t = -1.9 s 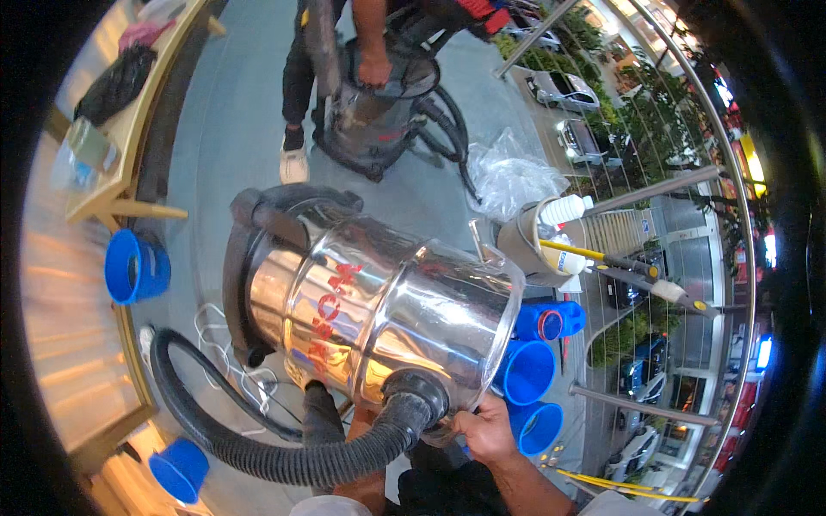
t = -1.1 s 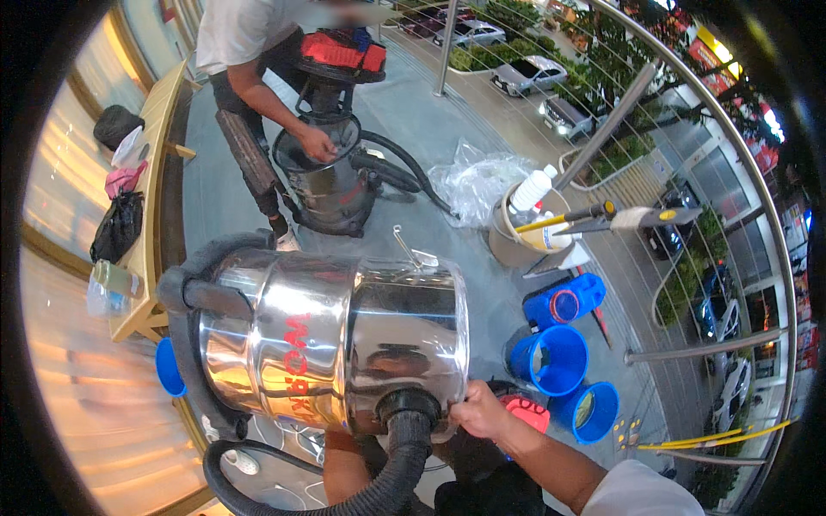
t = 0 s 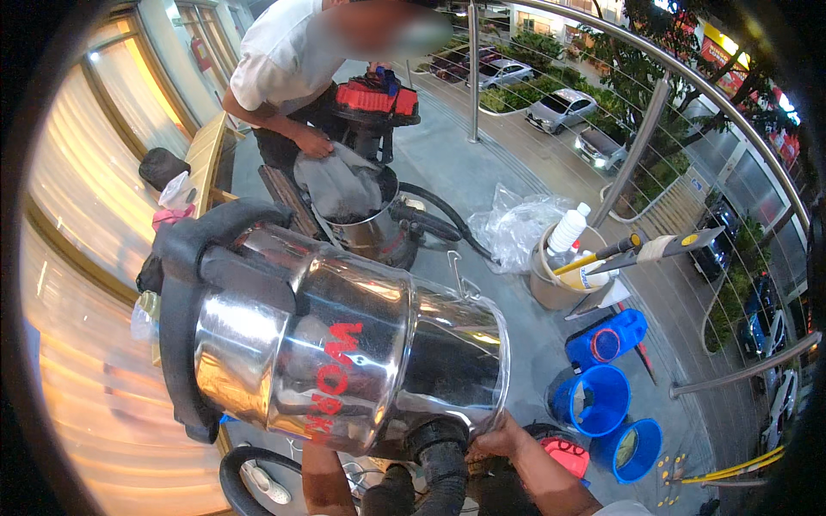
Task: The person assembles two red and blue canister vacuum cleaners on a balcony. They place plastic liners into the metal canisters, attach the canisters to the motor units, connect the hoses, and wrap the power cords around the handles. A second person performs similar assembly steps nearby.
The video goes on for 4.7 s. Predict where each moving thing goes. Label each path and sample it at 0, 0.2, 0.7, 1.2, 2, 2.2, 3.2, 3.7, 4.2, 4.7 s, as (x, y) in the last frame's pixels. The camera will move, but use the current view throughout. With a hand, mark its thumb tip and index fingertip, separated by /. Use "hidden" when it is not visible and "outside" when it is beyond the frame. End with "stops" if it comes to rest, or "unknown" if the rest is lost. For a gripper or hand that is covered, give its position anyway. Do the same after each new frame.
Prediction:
stainless steel vacuum canister: (342, 348) (336, 340) (325, 342) (330, 356) (324, 353) (348, 371) (422, 374) (412, 379) stops
clear plastic bag: (488, 361) (482, 348) (459, 366) (460, 346) (455, 353) (459, 362) (480, 401) (434, 388) (421, 394) (505, 421)
black ribbed vacuum hose: (239, 477) (249, 487) (315, 512) outside outside outside (311, 396) (303, 376) (288, 381) (288, 381)
left hand: (291, 406)/(303, 398) (289, 406)/(302, 398) (281, 407)/(294, 399) (297, 417)/(309, 409) (299, 416)/(313, 408) (324, 418)/(338, 409) (447, 452)/(417, 433) (393, 422)/(381, 399) (408, 448)/(404, 441) (473, 504)/(478, 494)
right hand: (468, 438)/(460, 413) (471, 428)/(458, 396) (447, 419)/(433, 392) (459, 426)/(446, 402) (451, 429)/(433, 409) (446, 447)/(434, 431) (439, 396)/(445, 394) (394, 368)/(401, 372) (453, 400)/(452, 392) (576, 413)/(571, 408)

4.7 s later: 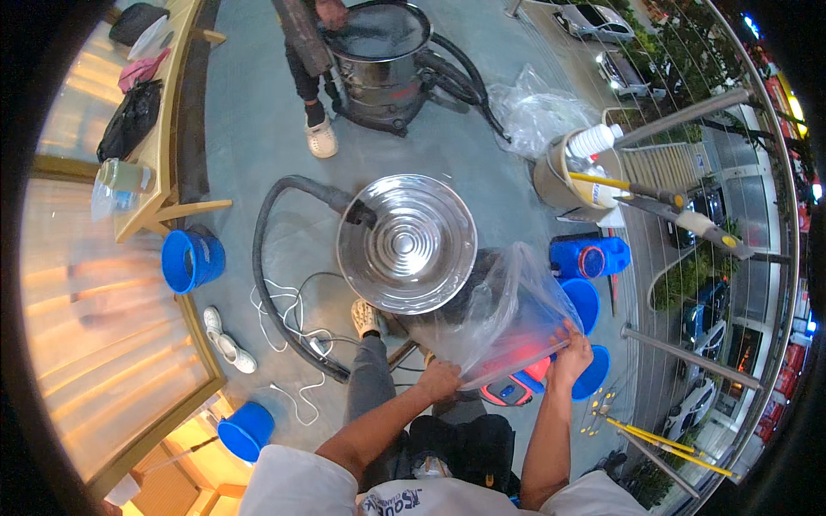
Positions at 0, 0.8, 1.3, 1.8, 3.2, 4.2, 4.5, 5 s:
clear plastic bag: (506, 316) (516, 308) (561, 274) (526, 287) (487, 163) stops
red and blue vacuum motor head: (514, 383) (514, 383) (514, 383) (521, 371) (522, 406) (529, 470) (534, 470) (544, 474)
left hand: (451, 391)/(456, 381) (467, 353)/(473, 339) (528, 294)/(543, 280) (482, 338)/(496, 320) (458, 434)/(450, 414) (499, 479)/(501, 463) (513, 492)/(520, 476) (531, 500)/(537, 488)
right hand: (575, 329)/(569, 322) (606, 331)/(599, 332) (655, 303)/(647, 304) (518, 397)/(518, 398) (532, 443)/(536, 434) (522, 515)/(544, 489) (530, 503)/(547, 484) (546, 498)/(556, 483)

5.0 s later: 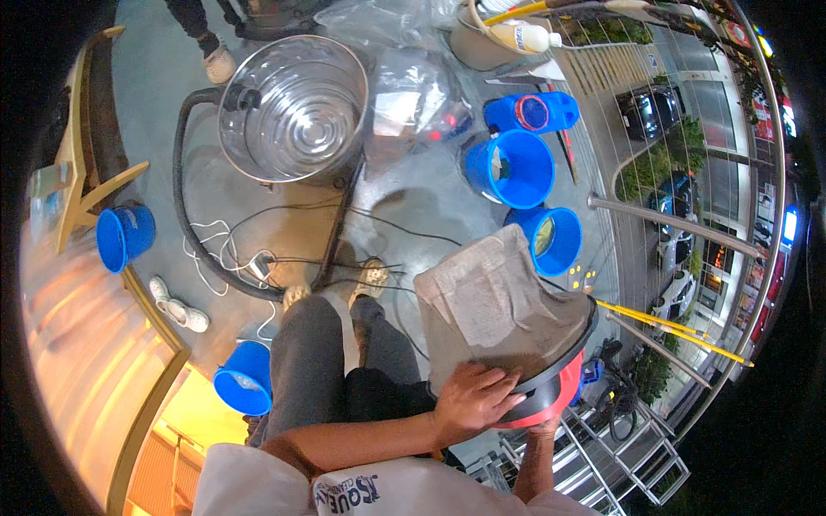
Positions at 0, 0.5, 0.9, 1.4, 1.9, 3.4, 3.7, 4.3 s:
red and blue vacuum motor head: (529, 364) (442, 259) (127, 47) (147, 53) (192, 72) (241, 77) (263, 103) (273, 93)
left hand: (516, 402)/(519, 382) (403, 258)/(412, 237) (220, 63)/(262, 70) (216, 83)/(239, 96) (241, 101)/(246, 91) (248, 131)/(250, 117) (237, 148)/(241, 140) (334, 75)/(330, 87)
right hand: (542, 397)/(551, 376) (558, 341)/(568, 341) (444, 177)/(476, 187) (335, 21)/(338, 42) (358, 29)/(354, 45) (312, 78)/(320, 91) (298, 121)/(304, 127) (274, 139)/(288, 138)

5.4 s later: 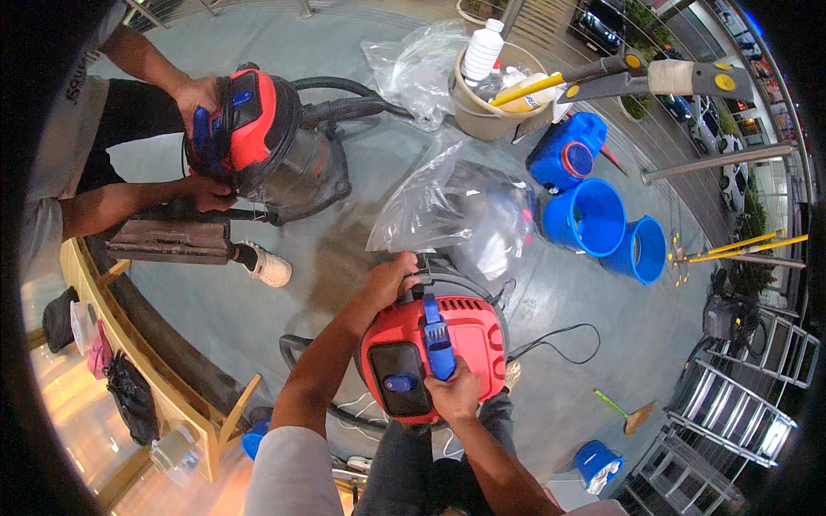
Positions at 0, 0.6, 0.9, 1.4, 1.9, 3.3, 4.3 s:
red and blue vacuum motor head: (430, 355) (429, 352) (423, 342) (421, 323) (404, 300) (401, 297) (367, 312)
black vacuum extension tube: (479, 357) (479, 357) (479, 357) (479, 357) (479, 357) (479, 357) (459, 334)
left hand: (414, 278)/(413, 267) (428, 262)/(423, 261) (414, 237)/(410, 239) (420, 328)/(395, 292) (401, 298)/(375, 263) (397, 293)/(365, 261) (363, 307)/(332, 277)
right hand: (432, 377)/(445, 369) (426, 375)/(440, 366) (402, 363)/(420, 347) (470, 366)/(467, 362) (435, 371)/(437, 369) (448, 360)/(443, 354) (468, 351)/(473, 346)

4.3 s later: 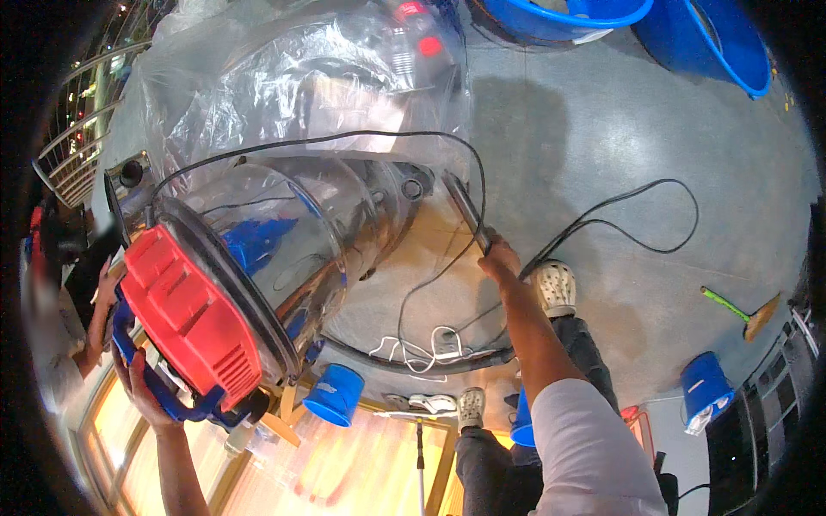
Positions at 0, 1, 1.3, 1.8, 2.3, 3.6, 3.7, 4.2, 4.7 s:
black ribbed vacuum hose: (394, 365) (339, 358) (323, 355) (293, 383) (280, 363) (318, 330) (322, 330) (356, 342) (370, 329)
black vacuum extension tube: (478, 230) hidden outside outside hidden hidden hidden hidden hidden
left hand: (131, 356)/(118, 334) (546, 502)/(491, 463) outside outside outside (265, 476)/(260, 468) (275, 478)/(269, 470) outside outside/(326, 515)

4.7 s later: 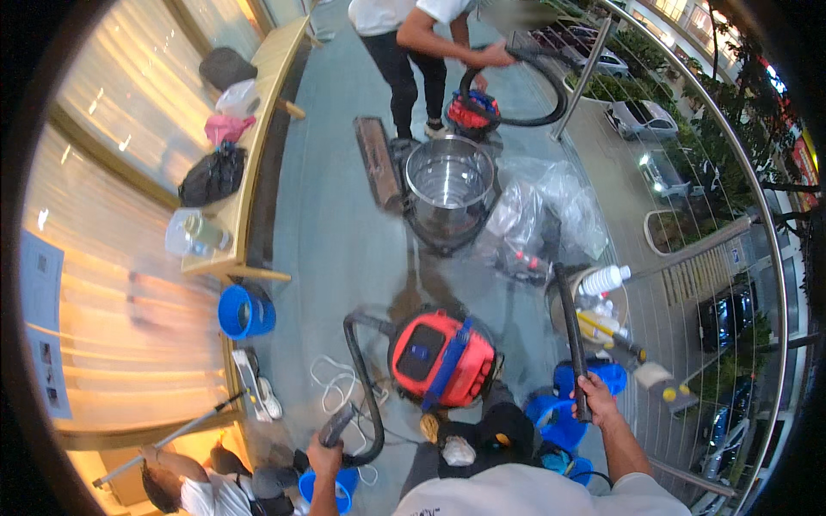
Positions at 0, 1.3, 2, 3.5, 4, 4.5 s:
black ribbed vacuum hose: (363, 374) (350, 415) (352, 411) (338, 352) (334, 352) (330, 356)
black vacuum extension tube: (573, 342) (476, 403) hidden hidden hidden hidden
left hand: (340, 441)/(325, 435) outside outside (392, 325)/(397, 327) (401, 323)/(394, 329) (407, 328)/(398, 331)
right hand: (578, 386)/(579, 376) (493, 411)/(493, 407) (474, 411)/(474, 410) (466, 359)/(471, 353) (476, 370)/(483, 363) (474, 374)/(484, 364)

